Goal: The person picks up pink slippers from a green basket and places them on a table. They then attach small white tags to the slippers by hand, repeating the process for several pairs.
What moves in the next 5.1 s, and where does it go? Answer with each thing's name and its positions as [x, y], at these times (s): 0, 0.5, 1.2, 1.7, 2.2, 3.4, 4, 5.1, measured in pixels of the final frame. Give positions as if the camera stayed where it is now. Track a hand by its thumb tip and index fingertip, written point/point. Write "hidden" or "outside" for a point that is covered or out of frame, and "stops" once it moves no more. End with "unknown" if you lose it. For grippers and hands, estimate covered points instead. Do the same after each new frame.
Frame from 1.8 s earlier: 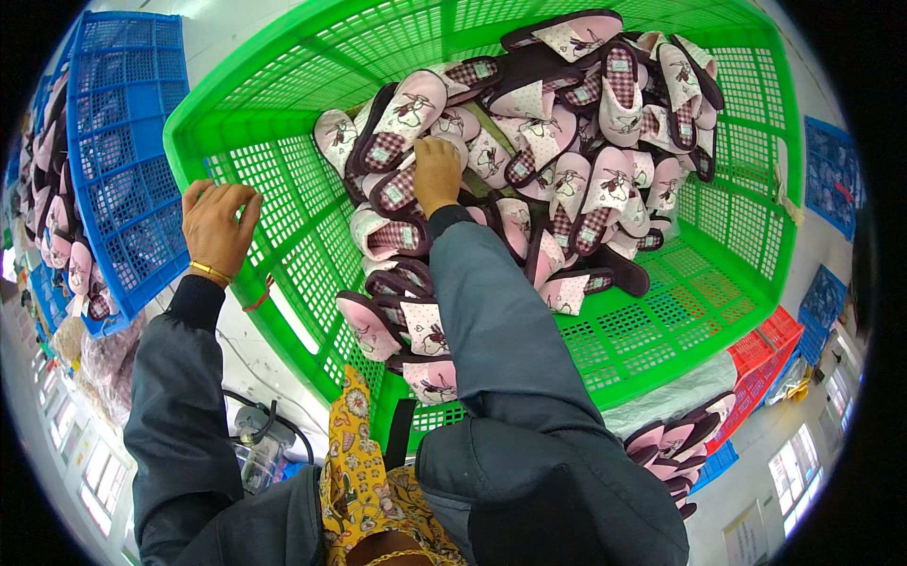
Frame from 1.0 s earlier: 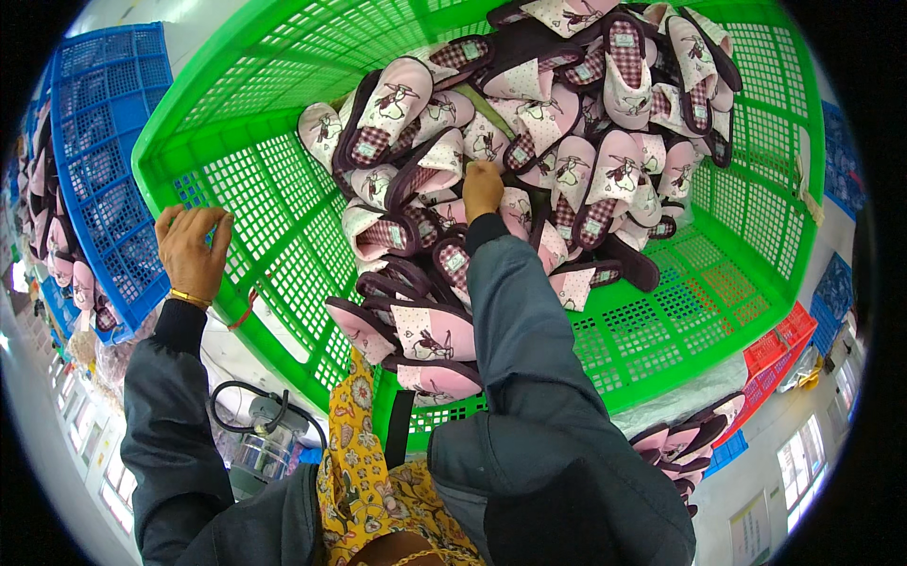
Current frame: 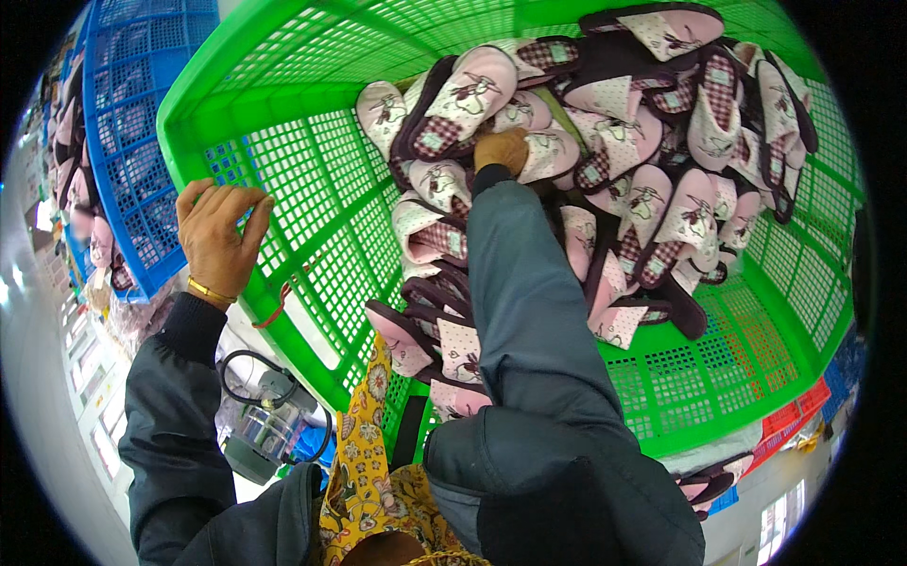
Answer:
pink slipper with plaid insole: [536, 156] [543, 147] outside outside [629, 550] hidden hidden hidden
pink slipper with plaid insole: [522, 116] [611, 177] outside outside [629, 565] hidden hidden hidden
pink slipper with plaid insole: hidden hidden hidden hidden hidden [547, 335] [544, 153] [561, 118]
left hand: [264, 201]/[257, 200] [275, 193]/[269, 193] [353, 397]/[348, 397] [430, 433]/[424, 416] [464, 478]/[456, 462] [320, 280]/[313, 269] [294, 250]/[287, 248] [293, 261]/[288, 262]
right hand: [486, 131]/[508, 136] [559, 181]/[572, 180] outside outside [616, 553]/[625, 557] [543, 452]/[550, 438] [557, 182]/[558, 173] [547, 150]/[550, 137]

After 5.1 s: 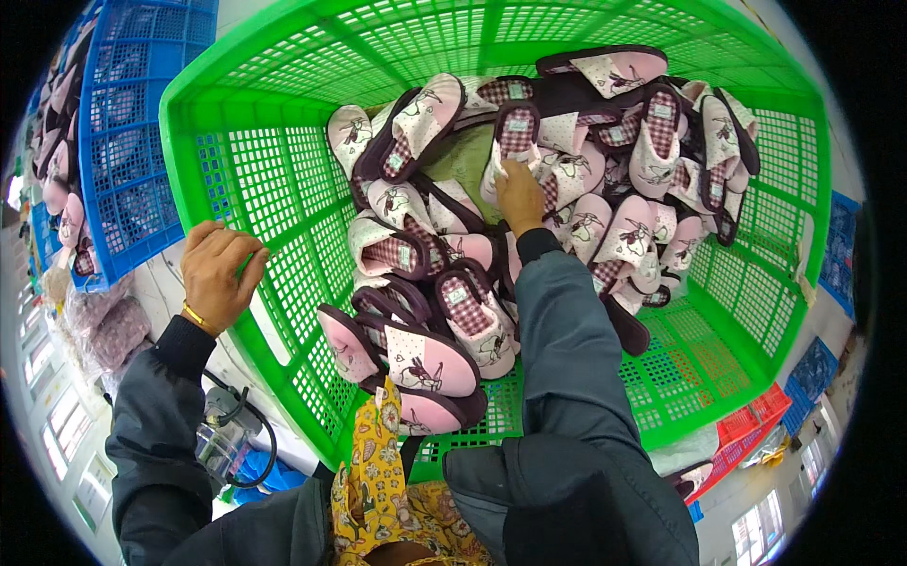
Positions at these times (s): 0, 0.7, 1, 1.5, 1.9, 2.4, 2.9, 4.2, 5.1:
pink slipper with plaid insole: [512, 147] [423, 115] [366, 103] [398, 103] [412, 101] [423, 109] outside outside outside
pink slipper with plaid insole: [419, 126] [419, 126] [419, 126] [404, 143] [416, 140] [415, 162] [389, 551] outside outside
left hand: [259, 250]/[255, 250] [269, 252]/[260, 251] [272, 252]/[263, 251] [275, 253]/[265, 252] [272, 254]/[264, 253] [278, 249]/[267, 246] [321, 494]/[425, 442] outside [527, 540]/[518, 531]
right hand: [497, 178]/[501, 167] [439, 152]/[434, 146] [388, 135]/[384, 131] [385, 155]/[393, 149] [388, 124]/[414, 124] [429, 195]/[438, 189] [445, 557]/[467, 559] outside [489, 554]/[495, 552]

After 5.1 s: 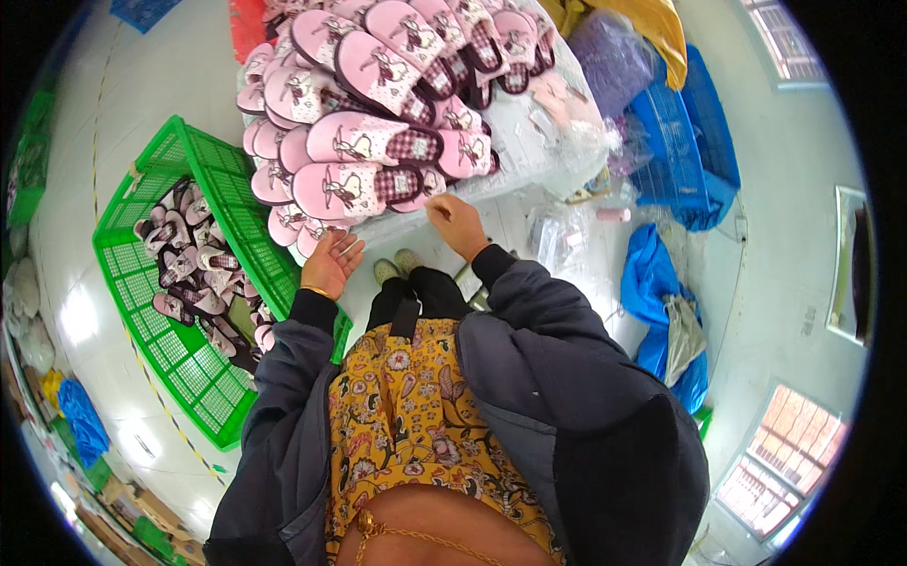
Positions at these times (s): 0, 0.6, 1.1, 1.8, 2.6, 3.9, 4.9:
green slatted metal stool: [482, 297] [557, 308] [493, 245] [513, 304] hidden hidden hidden
left hand: [328, 234]/[344, 234] [321, 309]/[316, 311] [358, 314]/[353, 320] [497, 294]/[482, 277] [506, 276]/[503, 274] [479, 238]/[474, 233] [481, 236]/[474, 231]
right hand: [430, 217]/[432, 208] [502, 275]/[503, 277] [509, 211]/[511, 212] [539, 231]/[537, 225] [553, 207]/[550, 198] [608, 240]/[602, 240] [539, 84]/[539, 73]

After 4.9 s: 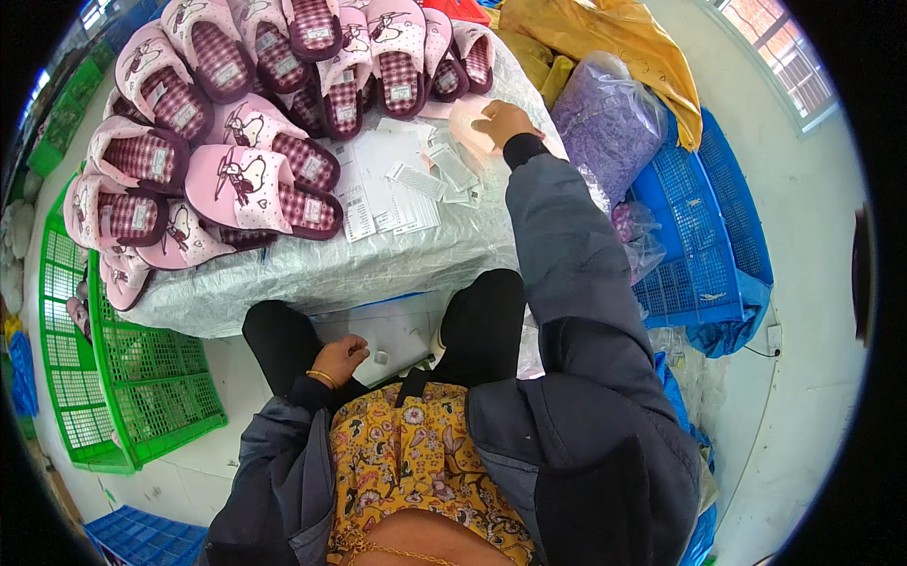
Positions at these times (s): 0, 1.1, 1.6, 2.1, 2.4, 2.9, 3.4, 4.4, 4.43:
pink paper tag: [476, 127] [428, 225] [447, 225] [471, 174] [520, 165] [514, 175] [522, 239] [472, 293] [470, 294]
thin plastic tag string: hidden hidden hidden hidden hidden hidden [523, 309] [496, 322] [495, 323]
left hand: [367, 352]/[363, 345] [408, 220]/[410, 219] [430, 219]/[429, 219] [452, 169]/[455, 165] [535, 146]/[530, 146] [525, 154]/[523, 155] [508, 222]/[512, 215] [471, 274]/[474, 281] [469, 277]/[472, 285]
right hand: [478, 123]/[481, 110] [525, 229]/[542, 211] [544, 167]/[568, 154] [520, 233]/[526, 223] [495, 216]/[500, 203] [476, 325]/[480, 320] [546, 251]/[556, 229] [482, 285]/[488, 279] [479, 287]/[485, 282]

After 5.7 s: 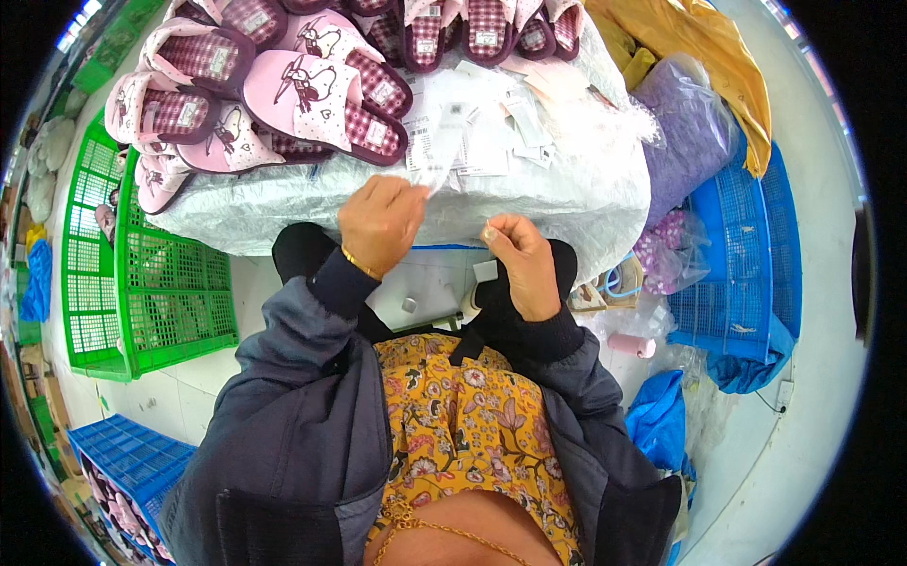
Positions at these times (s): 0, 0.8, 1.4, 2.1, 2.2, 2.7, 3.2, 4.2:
long white barcode tag: [445, 146] [435, 243] [429, 268] [436, 267] [437, 267] [442, 270] [446, 256] [501, 249]
left hand: [417, 204]/[422, 194] [418, 246]/[425, 236] [433, 256]/[434, 244] [435, 249]/[436, 243] [435, 250]/[434, 243] [434, 256]/[436, 260] [443, 256]/[440, 255] [466, 105]/[452, 102]
right hand: [489, 232]/[486, 226] [463, 238]/[468, 230] [451, 260]/[454, 252] [453, 258]/[464, 238] [453, 258]/[463, 239] [448, 267]/[452, 259] [457, 272]/[463, 256] [505, 244]/[507, 233]

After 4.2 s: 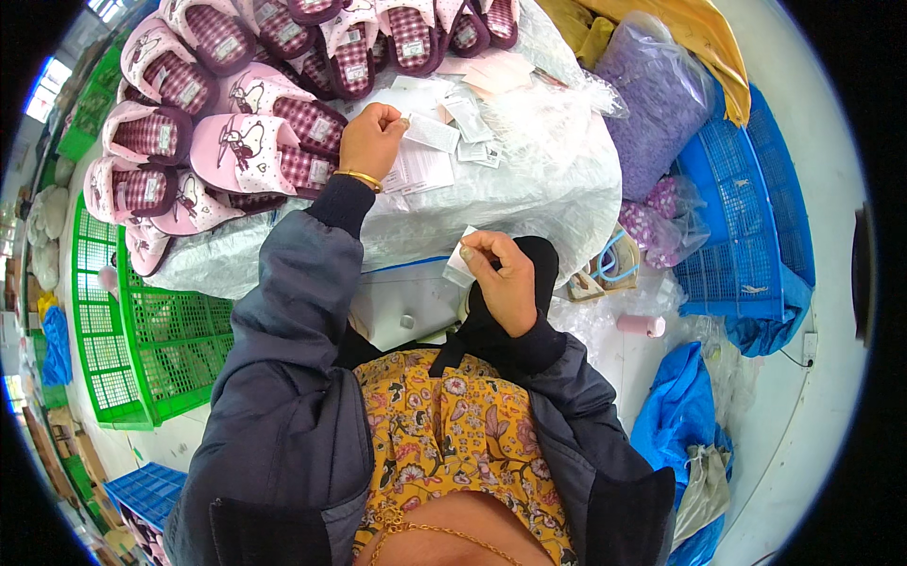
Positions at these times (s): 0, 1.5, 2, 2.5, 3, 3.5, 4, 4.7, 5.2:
long white barcode tag: [462, 259] [434, 276] [452, 261] [480, 256] [479, 258] [475, 269] [462, 266] [433, 266] [425, 276]
white printed tag: [429, 133] [427, 250] [451, 251] [479, 242] [478, 244] [474, 254] [462, 250] [436, 245] [427, 261]
small white QR code tag: hidden hidden hidden hidden [483, 141] [478, 108] [398, 139] [440, 202] [435, 231]
left hand: [407, 121]/[395, 120] [415, 240]/[422, 235] [458, 226]/[459, 219] [483, 163]/[484, 146] [485, 154]/[482, 137] [475, 103]/[467, 106] [387, 127]/[378, 131] [413, 200]/[419, 187] [413, 234]/[419, 232]
right hand: [466, 253]/[466, 242] [430, 250]/[438, 236] [462, 248]/[467, 235] [485, 249]/[486, 239] [480, 253]/[483, 243] [478, 257]/[480, 247] [463, 257]/[465, 248] [429, 221]/[444, 192] [429, 244]/[437, 226]

